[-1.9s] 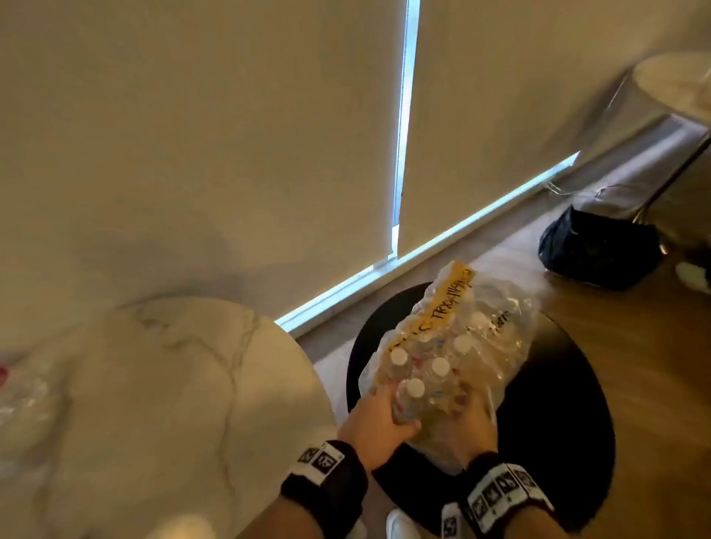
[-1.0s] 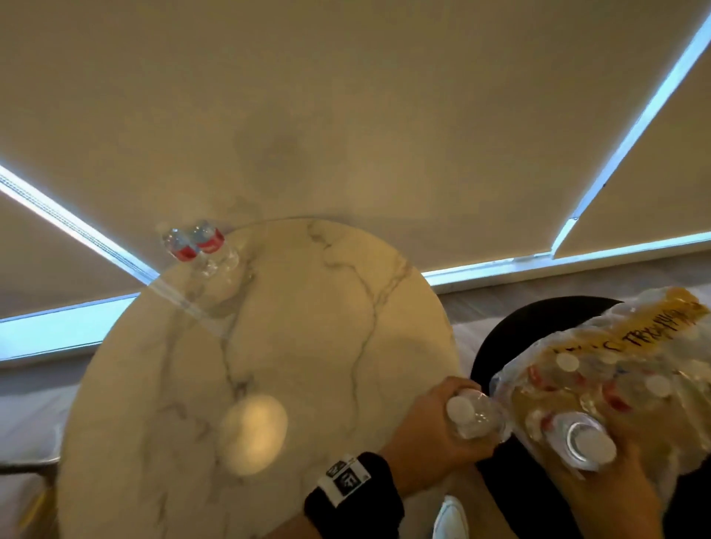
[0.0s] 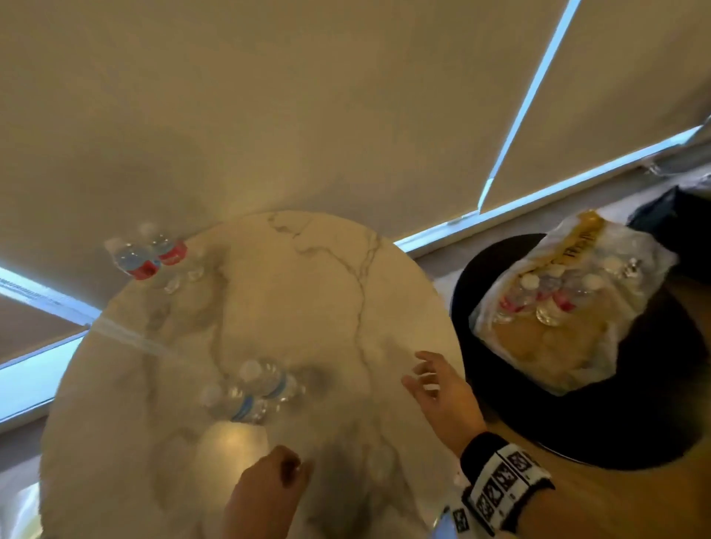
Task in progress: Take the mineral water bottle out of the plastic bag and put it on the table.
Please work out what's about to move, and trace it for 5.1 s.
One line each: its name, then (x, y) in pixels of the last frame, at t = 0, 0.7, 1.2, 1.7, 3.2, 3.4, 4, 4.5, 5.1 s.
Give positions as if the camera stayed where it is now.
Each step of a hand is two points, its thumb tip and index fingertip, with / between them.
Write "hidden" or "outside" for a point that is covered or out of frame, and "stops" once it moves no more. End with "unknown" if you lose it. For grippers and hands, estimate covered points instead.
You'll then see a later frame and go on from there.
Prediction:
small water bottle: (518, 297) (523, 291) (436, 380) (246, 436) stops
small water bottle: (571, 296) (574, 300) (483, 376) (290, 418) stops
small water bottle: (548, 284) (548, 284) (548, 284) (548, 284) (502, 339) (421, 395) (265, 485) stops
small water bottle: hidden (578, 278) (578, 278) hidden (543, 339) (467, 377) (313, 448) (297, 456) (297, 456)
left hand: (315, 466)/(302, 474) (556, 297)/(532, 272) (465, 395)/(438, 363) (272, 444)/(249, 428) (529, 350)/(504, 324) (449, 408)/(413, 372) (290, 498)/(270, 474) (470, 432)/(453, 435) (581, 277)/(568, 275)
right hand: (405, 379)/(413, 358) (557, 307)/(573, 300) (465, 394)/(473, 367) (276, 447)/(290, 405) (530, 352)/(542, 330) (450, 397)/(464, 372) (289, 495)/(304, 439) (515, 352)/(516, 356) (584, 264)/(580, 267)

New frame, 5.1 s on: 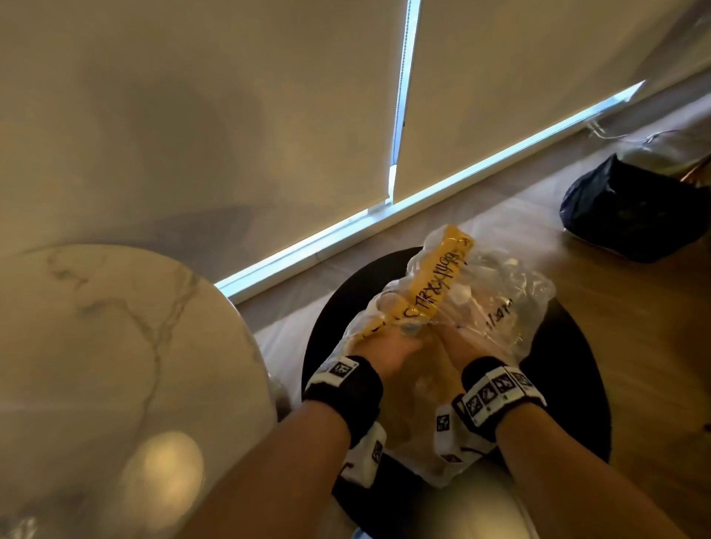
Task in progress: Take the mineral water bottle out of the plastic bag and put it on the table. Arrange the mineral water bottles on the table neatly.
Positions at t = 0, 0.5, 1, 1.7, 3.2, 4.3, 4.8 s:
small water bottle: (409, 317) (415, 383) outside outside stops
small water bottle: (472, 311) (448, 398) outside outside stops
left hand: (432, 334)/(424, 324) (417, 423)/(420, 377) outside/(183, 525) outside outside outside outside
right hand: (433, 317)/(438, 313) (413, 423)/(420, 394) outside outside outside outside outside

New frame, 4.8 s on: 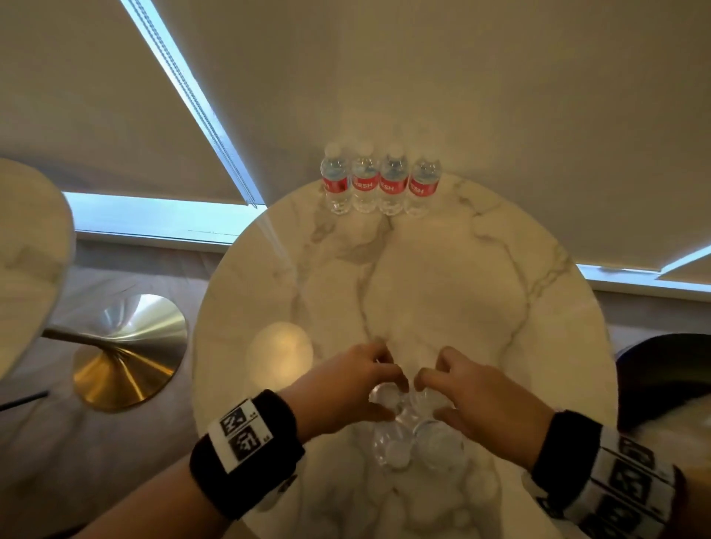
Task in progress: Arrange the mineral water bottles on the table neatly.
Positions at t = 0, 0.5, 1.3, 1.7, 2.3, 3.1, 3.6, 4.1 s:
small water bottle: (387, 400) (351, 249) (338, 205) (336, 199) stops
small water bottle: (429, 402) (388, 251) (365, 204) stops
small water bottle: (393, 445) (393, 445) (393, 445) (393, 445) (392, 306) (396, 208) (401, 204) (401, 204)
small water bottle: (440, 446) (440, 446) (440, 446) (440, 446) (427, 301) (425, 204) (432, 206) (432, 206)
small water bottle: (508, 416) (508, 416) (508, 416) (508, 416) (508, 416) (508, 416) (508, 416) (561, 413)
small water bottle: (549, 405) (549, 405) (549, 405) (549, 405) (549, 405) (549, 405) (549, 405) (591, 416)
left hand: (397, 420)/(409, 388) (355, 226)/(353, 214) (346, 195)/(324, 172) (408, 416)/(408, 395) (407, 298)/(404, 278) (407, 192)/(393, 181) (510, 389)/(508, 361) (556, 425)/(553, 396)
right hand: (430, 422)/(415, 391) (389, 232)/(382, 222) (372, 211)/(366, 181) (433, 463)/(422, 420) (428, 288)/(432, 274) (428, 200)/(429, 170) (550, 340)/(551, 323) (590, 413)/(585, 395)

